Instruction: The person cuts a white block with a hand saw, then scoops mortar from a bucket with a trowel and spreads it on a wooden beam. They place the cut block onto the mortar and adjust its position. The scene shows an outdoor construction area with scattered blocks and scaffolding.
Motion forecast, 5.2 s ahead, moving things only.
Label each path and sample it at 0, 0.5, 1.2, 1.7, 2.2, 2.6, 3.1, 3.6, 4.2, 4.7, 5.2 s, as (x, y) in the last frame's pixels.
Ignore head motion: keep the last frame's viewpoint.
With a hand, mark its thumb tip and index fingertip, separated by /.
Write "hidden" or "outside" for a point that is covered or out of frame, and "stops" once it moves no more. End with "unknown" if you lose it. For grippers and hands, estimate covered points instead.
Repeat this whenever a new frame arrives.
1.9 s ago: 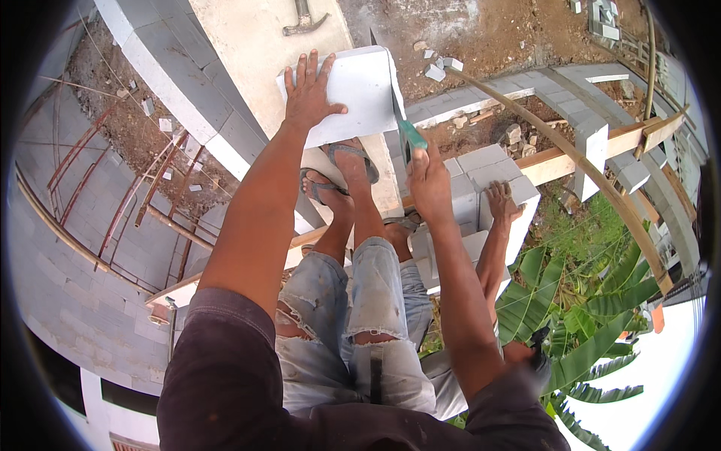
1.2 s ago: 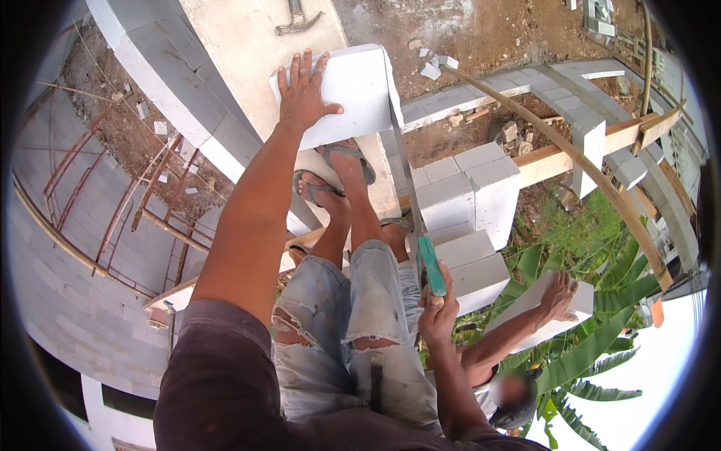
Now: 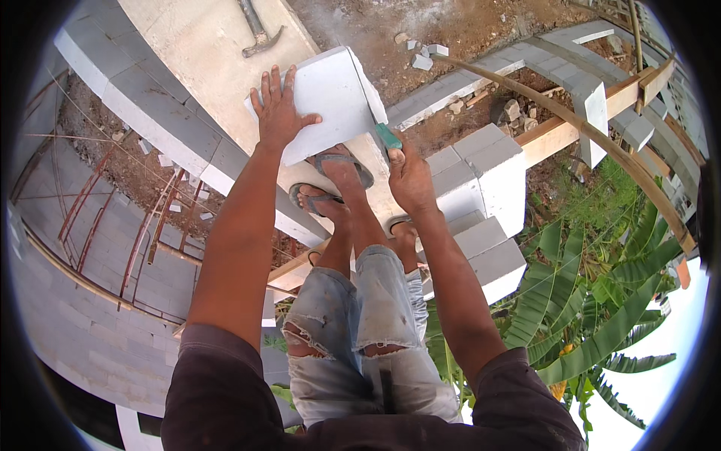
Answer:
white cut block: (318, 104) (322, 102) (320, 108) (321, 106) (322, 105) (316, 106) (314, 104) (310, 116) (308, 111) (308, 108) (310, 160)
hand saw with teal handle: (375, 113) (372, 81) (375, 98) (371, 81) (371, 85) (379, 121) (387, 129) (200, 14) (195, 25) stops
right hand: (395, 154)/(401, 141) (383, 120)/(387, 114) (391, 141)/(402, 116) (386, 124)/(396, 98) (380, 117)/(385, 95) (392, 152)/(399, 128) (404, 146)/(407, 133) (272, 98)/(237, 67) (362, 135)/(347, 108) (298, 88)/(298, 52) (338, 152)/(304, 102)

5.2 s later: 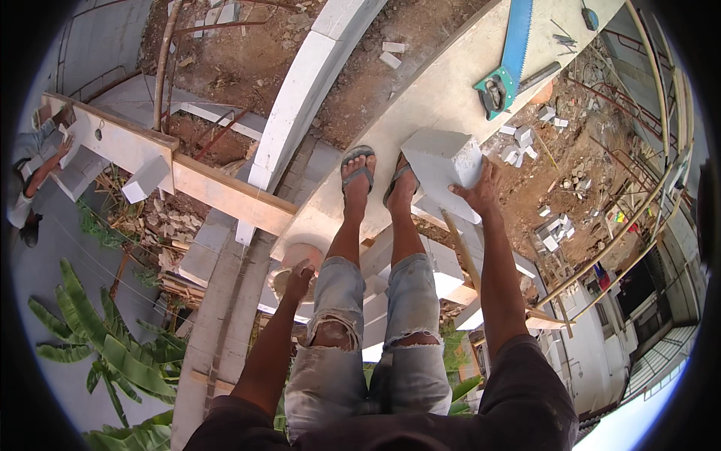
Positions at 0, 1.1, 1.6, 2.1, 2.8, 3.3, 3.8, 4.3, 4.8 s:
white cut block: (445, 169) (337, 210) (288, 276) (258, 279) (202, 218) stops
trowel with wooden handle: hidden (296, 266) (296, 266) (296, 266) (296, 266) (296, 266) (293, 264) (262, 263) (277, 260)
left hand: (311, 267)/(306, 260) (337, 325)/(343, 313) (342, 324)/(339, 311) (372, 342)/(378, 329) (283, 304)/(271, 294) (288, 327)/(273, 324) (315, 290)/(323, 285) (286, 291)/(288, 290) (298, 293)/(303, 289)
right hand: (453, 186)/(485, 153) (388, 230)/(322, 183) (314, 280)/(256, 269) (270, 284)/(217, 279) (204, 214)/(182, 228) (206, 212)/(188, 221) (301, 261)/(297, 256) (261, 248)/(261, 250) (273, 249)/(269, 249)

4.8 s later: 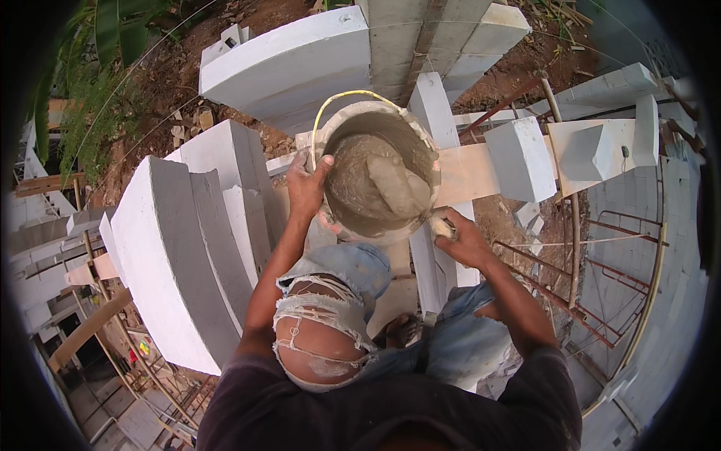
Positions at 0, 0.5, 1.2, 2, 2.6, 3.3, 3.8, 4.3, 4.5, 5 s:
mortar bucket with yellow handle: (375, 173) (348, 171) (350, 170) (384, 171) (355, 172) (352, 174) (360, 170) (356, 174) (354, 174) (346, 176)
trowel with wooden handle: (412, 201) (474, 106) (454, 113) (403, 183) (459, 141) (461, 131) (423, 138) (423, 173) (472, 123) (458, 95)
left hand: (331, 157)/(322, 151) (289, 163)/(285, 158) (291, 165)/(285, 159) (354, 162)/(337, 150) (299, 166)/(290, 162) (288, 169)/(284, 164) (310, 167)/(299, 161) (299, 171)/(290, 165) (292, 173)/(287, 167) (281, 174)/(279, 169)
right hand: (436, 239)/(436, 215) (485, 141)/(485, 131) (453, 140)/(461, 127) (429, 214)/(424, 198) (486, 192)/(483, 171) (461, 153)/(467, 141) (459, 183)/(455, 159) (466, 215)/(459, 193) (497, 173)/(494, 152) (469, 138)/(473, 116)

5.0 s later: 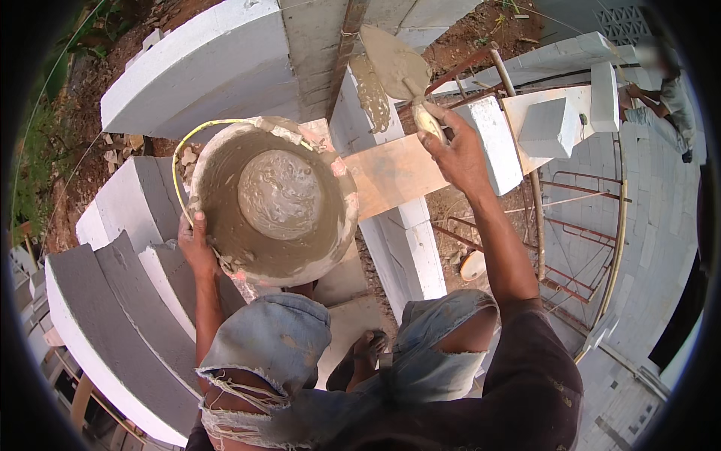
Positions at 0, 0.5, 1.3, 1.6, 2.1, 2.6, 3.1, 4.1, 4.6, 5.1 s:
white cut block: (487, 141) (487, 141) (487, 141) (487, 141) (486, 149) (480, 171) (508, 164) (413, 243) (397, 195) (387, 200)
trowel with wooden handle: (407, 82) (307, 208) (420, 118) (373, 162) (305, 225) stops
left hand: (200, 210)/(200, 200) (214, 209)/(207, 199) (207, 205)/(206, 196) (204, 217)/(204, 205) (202, 226)/(202, 215) (205, 228)/(161, 212) (422, 169)/(407, 135) (368, 245)/(420, 174) (371, 180)/(396, 148) (190, 186)/(162, 179)
right hand: (422, 136)/(426, 107) (338, 239)/(330, 215) (422, 151)/(432, 133) (423, 225)/(414, 186) (466, 146)/(497, 110) (483, 188)/(530, 156) (555, 189)/(537, 170) (426, 251)/(401, 254) (413, 207)/(387, 213) (389, 219)/(392, 200)

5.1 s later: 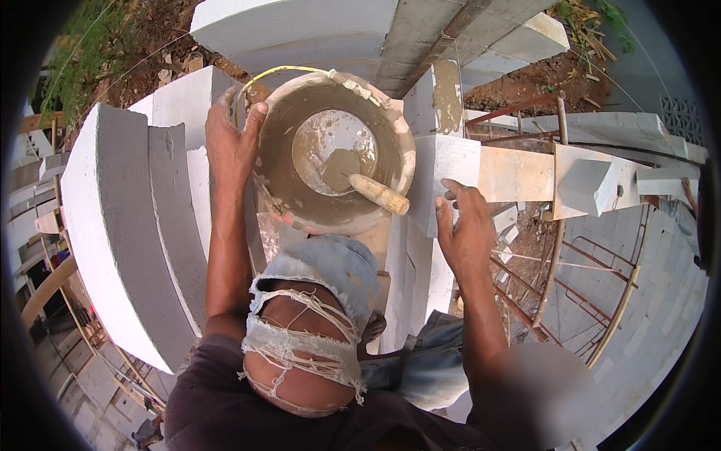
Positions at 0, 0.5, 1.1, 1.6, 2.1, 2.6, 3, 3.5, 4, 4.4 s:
white cut block: (446, 180) (446, 180) (446, 180) (446, 180) (446, 180) (446, 180) (446, 180) (445, 188) (461, 164) (550, 133)
mortar bucket with yellow handle: (332, 152) (348, 157) (347, 156) (325, 155) stops
trowel with wooden handle: (358, 180) (367, 160) (369, 196) (473, 225) (490, 204) (360, 175) (337, 180) stops
left hand: (274, 104)/(244, 90) (280, 120)/(286, 123) (279, 125)/(284, 128) (246, 130)/(243, 132) (251, 137)/(223, 121) (250, 135)/(217, 120) (257, 133)/(202, 105) (411, 132)/(426, 104) (414, 124)/(429, 118) (469, 56)/(465, 29)
right hand: (443, 200)/(450, 186) (404, 193)/(402, 179) (399, 235)/(404, 210) (454, 293)/(473, 273) (474, 262)/(496, 245) (377, 243)/(383, 204) (430, 277)/(451, 264) (399, 220)/(426, 212) (417, 205)/(474, 209) (531, 158)/(591, 158)

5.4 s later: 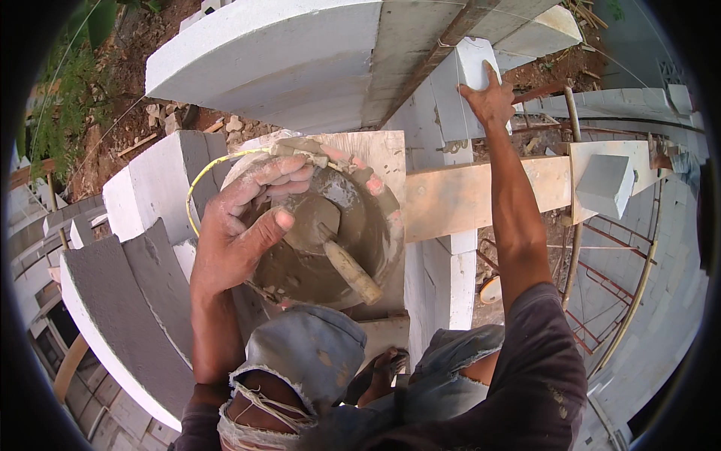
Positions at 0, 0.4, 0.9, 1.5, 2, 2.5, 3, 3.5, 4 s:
white cut block: (466, 88) (471, 87) (464, 88) (466, 89) (462, 98) (482, 118) (509, 144) stops
mortar bucket with yellow handle: (315, 223) (315, 223) (315, 223) (315, 223) (315, 223) (314, 226) (297, 218) (300, 208) (322, 214)
trowel with wooden handle: (330, 245) (330, 245) (330, 245) (330, 245) (330, 245) (330, 245) (319, 229) (336, 224) (350, 229)
left hand: (295, 218)/(292, 157) (304, 202)/(303, 148) (293, 207)/(290, 156) (301, 207)/(296, 157) (286, 200)/(281, 153) (269, 182)/(252, 142) (206, 205)/(171, 187) (207, 174)/(211, 175) (235, 157)/(241, 155)
right hand: (459, 87)/(488, 62) (473, 80)/(491, 60) (473, 82)/(489, 66) (469, 82)/(486, 66) (470, 81)/(482, 62) (453, 112)/(477, 78) (341, 276)/(345, 260) (372, 263)/(366, 239) (393, 274)/(383, 258)

